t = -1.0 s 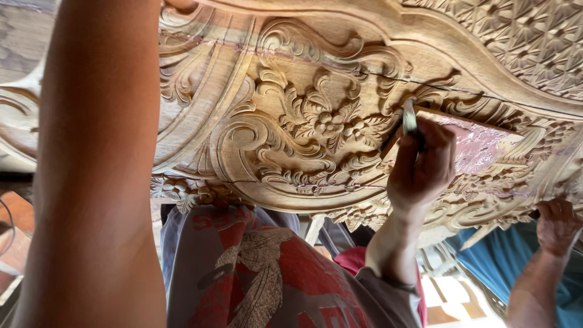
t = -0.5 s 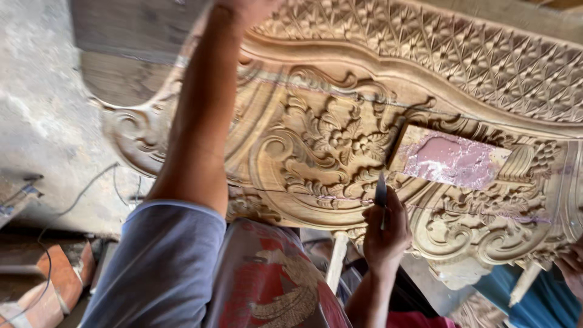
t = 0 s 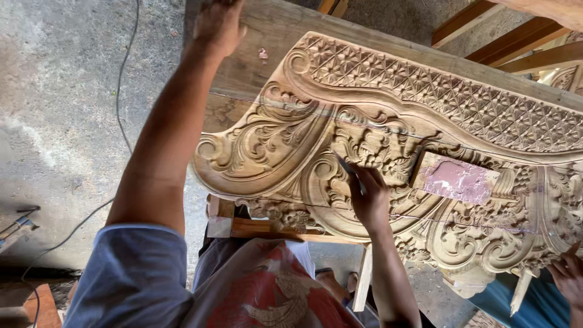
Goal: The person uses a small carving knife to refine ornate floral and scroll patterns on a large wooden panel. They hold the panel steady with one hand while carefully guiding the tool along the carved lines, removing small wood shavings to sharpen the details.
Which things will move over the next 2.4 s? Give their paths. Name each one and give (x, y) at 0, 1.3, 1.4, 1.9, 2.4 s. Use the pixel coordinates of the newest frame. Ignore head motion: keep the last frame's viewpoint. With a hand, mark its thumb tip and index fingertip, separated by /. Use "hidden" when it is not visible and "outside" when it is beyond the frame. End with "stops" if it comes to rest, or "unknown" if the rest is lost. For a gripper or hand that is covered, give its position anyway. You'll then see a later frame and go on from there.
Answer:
small carving knife: (349, 170) (284, 52) (279, 57) (281, 51) (293, 63)
right hand: (352, 174)/(350, 165) (291, 56)/(284, 51) (292, 56)/(284, 53) (295, 49)/(286, 46) (303, 72)/(300, 65)

